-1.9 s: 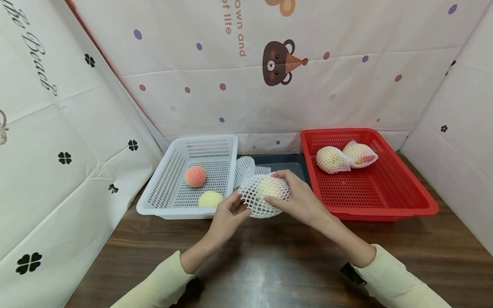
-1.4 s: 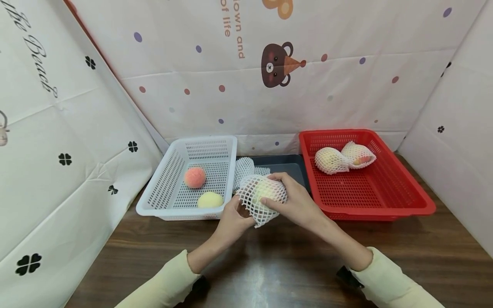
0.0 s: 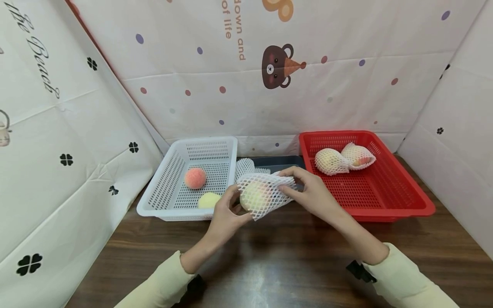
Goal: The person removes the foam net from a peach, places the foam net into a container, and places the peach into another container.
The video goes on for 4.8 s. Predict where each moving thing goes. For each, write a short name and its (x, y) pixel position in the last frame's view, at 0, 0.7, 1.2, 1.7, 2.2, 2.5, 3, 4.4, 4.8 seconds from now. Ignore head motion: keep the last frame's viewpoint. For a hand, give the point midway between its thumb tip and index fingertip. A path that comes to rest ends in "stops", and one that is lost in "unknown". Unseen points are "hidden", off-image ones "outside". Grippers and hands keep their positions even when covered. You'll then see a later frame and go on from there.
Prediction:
pale yellow and pink peach: (255, 196) (240, 194) (237, 193) (234, 192) (232, 192) (233, 192) (233, 191) (223, 184) (220, 183)
white foam net: (264, 193) (283, 172) (277, 161) (266, 162) (259, 174) (275, 176) stops
left hand: (254, 200) (240, 196) (237, 195) (234, 195) (232, 193) (234, 194) (233, 193) (224, 186) (220, 184)
right hand: (280, 184) (296, 159) (281, 147) (267, 145) (257, 158) (256, 171) (270, 175) (258, 192) (256, 196)

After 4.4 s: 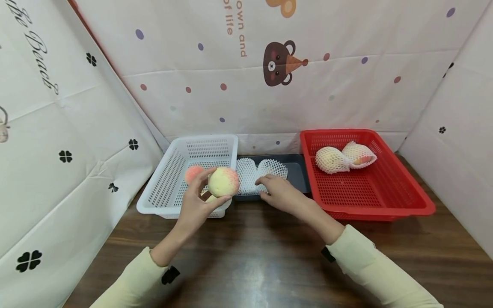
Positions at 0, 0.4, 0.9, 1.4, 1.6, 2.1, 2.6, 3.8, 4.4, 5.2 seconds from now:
pale yellow and pink peach: (223, 182) (220, 181) (217, 178) (207, 172) (204, 171) (201, 172) (208, 173) (218, 172) stops
left hand: (224, 184) (220, 183) (217, 180) (207, 173) (205, 172) (204, 174) (209, 177) (225, 177) (232, 204) (266, 212)
right hand: (258, 190) (256, 195) (247, 196) (236, 194) (234, 193) (230, 192) (230, 193) (245, 183) (294, 174) (326, 176)

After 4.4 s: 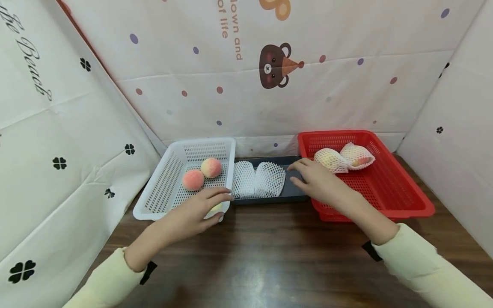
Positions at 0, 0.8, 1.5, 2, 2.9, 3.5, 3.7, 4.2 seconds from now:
left hand: (229, 208) (264, 216) (298, 205) (311, 199) (319, 191) stops
right hand: (292, 177) (324, 178) (337, 177) (339, 178) (347, 165) (349, 143) (340, 140) (325, 150)

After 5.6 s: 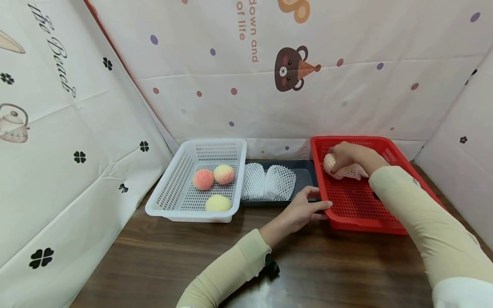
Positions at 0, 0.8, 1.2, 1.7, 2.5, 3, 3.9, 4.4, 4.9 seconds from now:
yellow peach: (335, 163) (338, 158) (340, 158) (347, 159) (356, 174) (350, 178) (321, 188) (291, 200) (282, 216)
white foam net: (339, 168) (341, 163) (342, 162) (347, 161) (356, 176) (350, 179) (321, 189) (290, 202) (280, 217)
left hand: (331, 198) (331, 199) (331, 199) (330, 198) (330, 197) (327, 198) (283, 203) (268, 203) (265, 209)
right hand: (333, 165) (337, 160) (341, 160) (347, 160) (355, 177) (349, 182) (320, 192) (287, 203) (280, 216)

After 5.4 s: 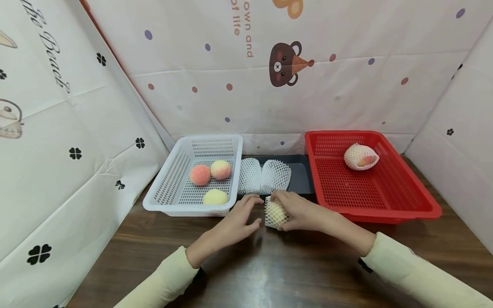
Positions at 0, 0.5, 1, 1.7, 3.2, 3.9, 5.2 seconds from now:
yellow peach: (279, 212) (284, 214) (284, 214) (284, 214) (278, 210) (277, 202) (251, 191)
white foam net: (277, 213) (287, 215) (287, 215) (287, 215) (276, 211) (282, 202) (292, 188)
left hand: (263, 213) (262, 213) (261, 216) (261, 215) (263, 212) (272, 204) (253, 195)
right hand: (277, 216) (289, 221) (301, 223) (298, 219) (275, 211) (275, 202) (300, 186)

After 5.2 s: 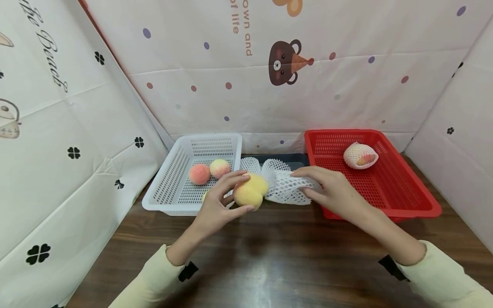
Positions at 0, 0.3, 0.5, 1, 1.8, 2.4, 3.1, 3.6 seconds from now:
yellow peach: (250, 191) (244, 193) (241, 193) stops
white foam net: (291, 187) (301, 177) (300, 172) (296, 158) (279, 143) (284, 151) (289, 165) (289, 170)
left hand: (252, 195) (246, 196) stops
right hand: (300, 185) (307, 174) (308, 169) (303, 152) (282, 134) (291, 144) (281, 159) (274, 167)

